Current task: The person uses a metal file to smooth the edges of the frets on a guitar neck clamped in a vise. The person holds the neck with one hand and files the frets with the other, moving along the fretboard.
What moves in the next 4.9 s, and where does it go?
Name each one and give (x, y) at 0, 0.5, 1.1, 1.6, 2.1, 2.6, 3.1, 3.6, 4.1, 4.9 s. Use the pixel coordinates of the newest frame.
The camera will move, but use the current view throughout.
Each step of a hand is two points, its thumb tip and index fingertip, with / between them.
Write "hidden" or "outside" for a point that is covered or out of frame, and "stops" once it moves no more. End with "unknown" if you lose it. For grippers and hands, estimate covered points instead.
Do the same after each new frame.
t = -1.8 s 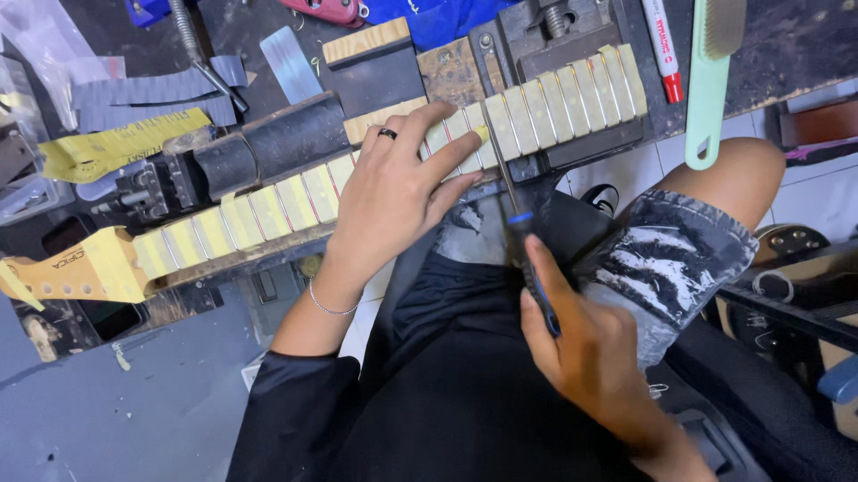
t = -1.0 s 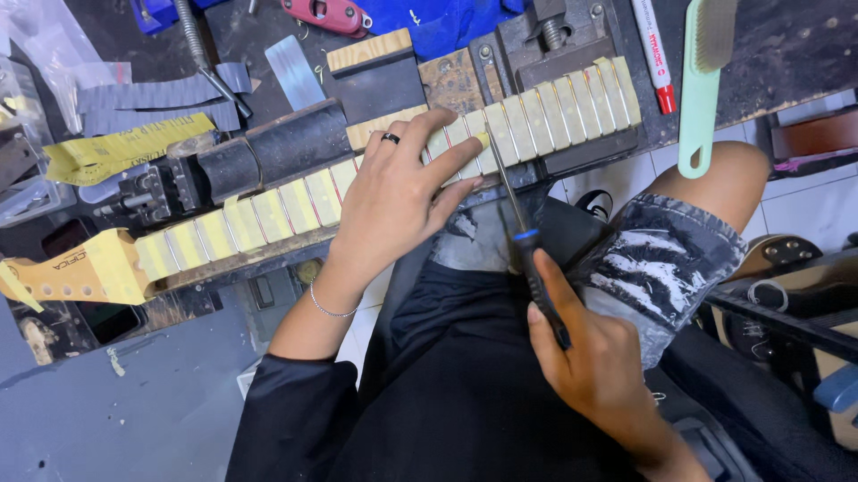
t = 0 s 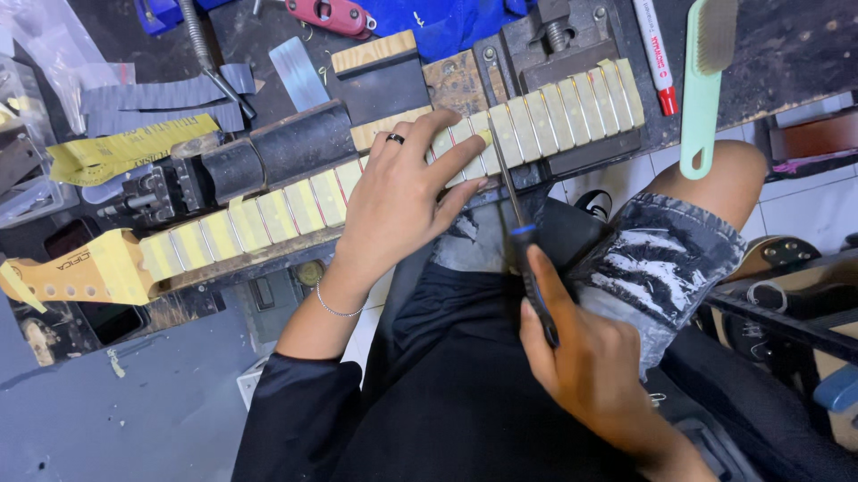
metal file with black and blue handle: (521, 229) (515, 205) (535, 228) (538, 213) (546, 198) (546, 262) (547, 231) (551, 227) (536, 227) (540, 227)
left hand: (484, 177)/(475, 147) (485, 177)/(477, 147) (484, 172)/(479, 143) (487, 170)/(480, 137) (484, 170)/(474, 143) (478, 174)/(492, 167) (473, 167)/(486, 170) (472, 167)/(485, 169) stops
right hand: (528, 308)/(538, 254) (522, 284)/(531, 230) (559, 304)/(558, 248) (570, 286)/(567, 227) (595, 265)/(572, 208) (572, 332)/(568, 279) (581, 302)/(572, 249) (587, 295)/(576, 242) (574, 295)/(556, 240) (576, 294)/(565, 241)

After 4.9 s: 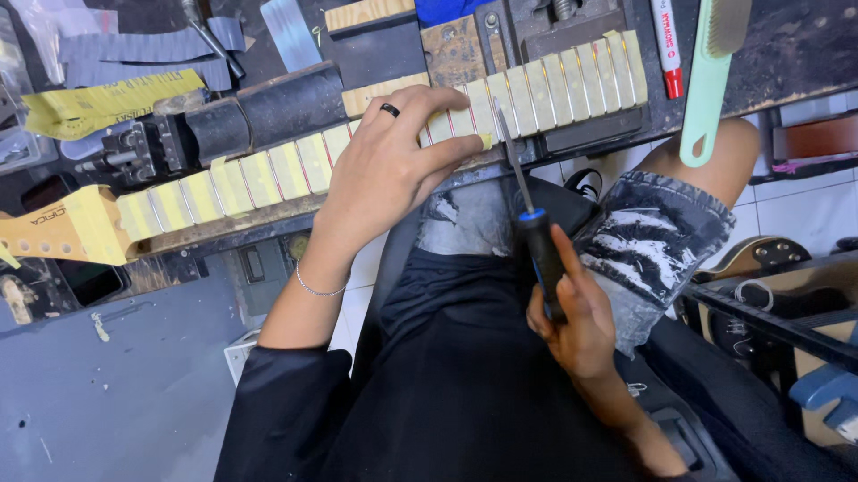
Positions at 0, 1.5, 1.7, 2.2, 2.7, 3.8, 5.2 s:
metal file with black and blue handle: (531, 213) (517, 195) (528, 212) (521, 242) (515, 210) (523, 245) (533, 247)
right hand: (562, 281)/(555, 228) (530, 273)/(534, 219) (527, 294)/(543, 243) (526, 309)/(530, 269) (519, 284)/(528, 236) (531, 317)/(539, 276) (557, 317)/(555, 268)

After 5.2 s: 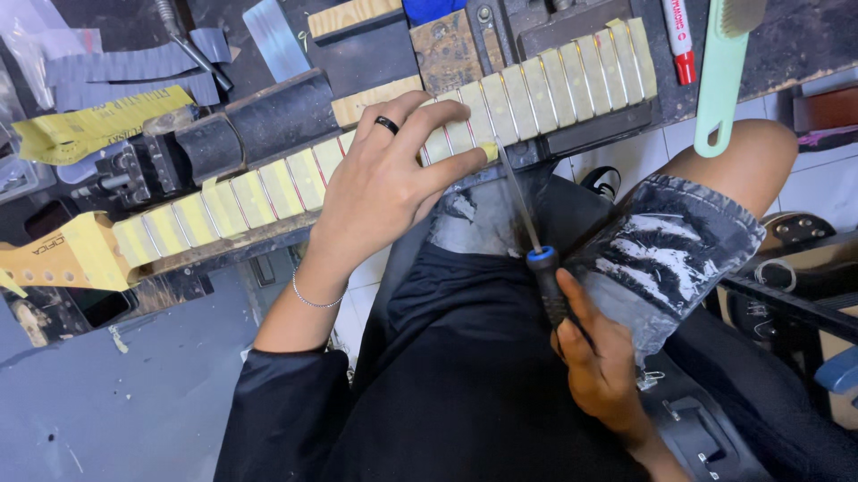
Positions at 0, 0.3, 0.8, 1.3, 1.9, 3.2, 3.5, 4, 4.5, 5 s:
metal file with black and blue handle: (539, 252) (533, 207) (532, 211) (537, 213) (527, 217) (514, 227) (527, 228) (521, 229) (509, 214) (531, 197)
left hand: (461, 154)/(476, 152) (468, 156)/(475, 149) (464, 155)/(476, 152) (468, 155)/(472, 150) (470, 151)/(465, 140) (474, 155)/(471, 133) (484, 173)/(479, 146) (481, 165)/(480, 133) (477, 152)/(472, 127) (464, 121)/(463, 90)
right hand: (567, 325)/(564, 273) (568, 281)/(560, 227) (566, 285)/(561, 231) (571, 286)/(563, 232) (567, 285)/(549, 229) (515, 316)/(538, 246) (538, 307)/(554, 256) (537, 308)/(543, 247) (514, 295)/(522, 240) (562, 277)/(557, 212)

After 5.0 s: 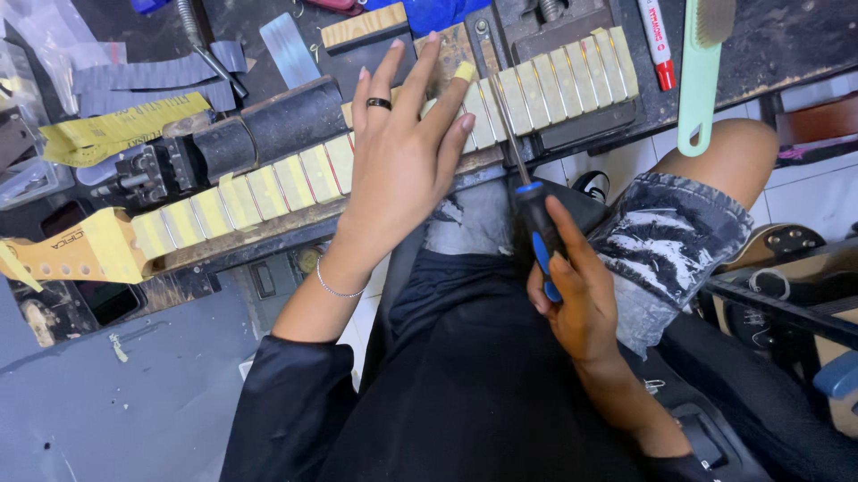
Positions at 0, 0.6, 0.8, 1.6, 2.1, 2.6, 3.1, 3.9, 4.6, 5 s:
metal file with black and blue handle: (527, 186) (516, 185) (532, 214) (522, 184) (526, 209) (519, 199) (524, 206) (514, 161) (525, 187) (518, 175)
left hand: (465, 114)/(464, 87) (461, 153)/(473, 141) (461, 151)/(471, 140) (463, 147)/(465, 131) (472, 147)/(467, 114) stops
right hand: (558, 260)/(552, 201) (527, 263)/(534, 205) (546, 287)/(555, 230) (545, 258)/(539, 200) (549, 285)/(548, 224) (529, 276)/(537, 216) (531, 278)/(533, 224) (543, 232)/(540, 169) (552, 260)/(546, 194) (543, 246)/(544, 185)

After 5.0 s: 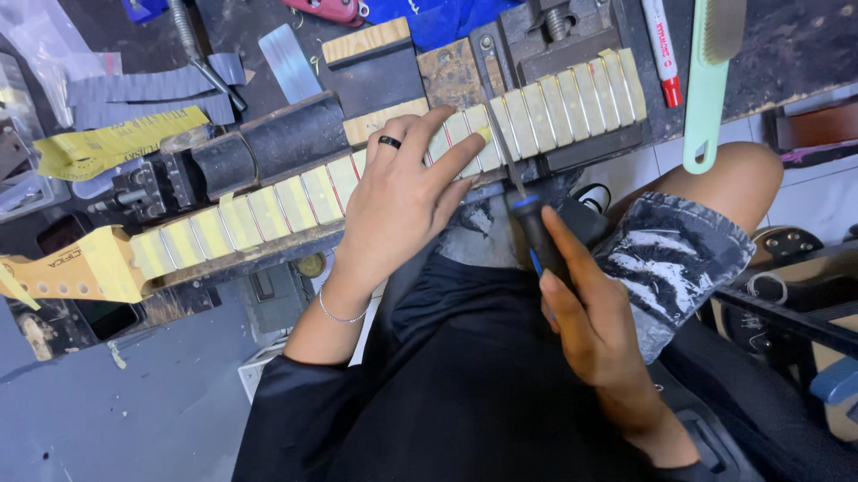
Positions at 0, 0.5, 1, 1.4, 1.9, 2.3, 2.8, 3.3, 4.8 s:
metal file with black and blue handle: (524, 201) (516, 232) (513, 213) (518, 230) (512, 200) (513, 220) (524, 255) (511, 216) (529, 257)
left hand: (473, 172)/(475, 141) (471, 176)/(469, 143) (469, 176)/(469, 142) (467, 175)/(470, 140) (469, 174)/(470, 141) (468, 176)/(469, 138) (468, 173)/(476, 156) (466, 167)/(477, 162) (455, 166)/(482, 167)
right hand: (549, 274)/(550, 210) (522, 303)/(518, 263) (517, 284)/(513, 242) (523, 303)/(519, 260) (515, 276)/(513, 226) (518, 292)/(515, 246) (532, 324)/(522, 283) (515, 283)/(507, 240) (536, 327)/(544, 281)

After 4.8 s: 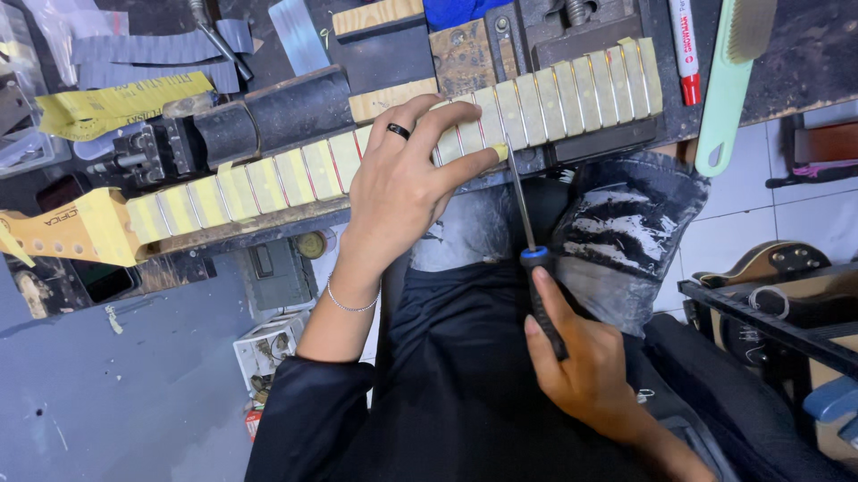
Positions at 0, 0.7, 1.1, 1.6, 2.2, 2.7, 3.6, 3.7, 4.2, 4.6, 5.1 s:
metal file with black and blue handle: (532, 250) (519, 223) (499, 189) (503, 196) (504, 217) (504, 233) (502, 233) (494, 196) (501, 230) (504, 233) (501, 214)
left hand: (463, 150)/(490, 153) (477, 164)/(452, 125) (474, 165)/(464, 136) (475, 164)/(464, 135) (461, 169)/(456, 138) stops
right hand: (533, 322)/(545, 275) (533, 302)/(536, 241) (502, 269)/(507, 207) (513, 279)/(516, 211) (509, 289)/(521, 237) (503, 305)/(515, 259) (504, 304)/(514, 256) (492, 267)/(500, 215) (504, 307)/(503, 252) (507, 305)/(504, 252) (498, 289)/(511, 233)

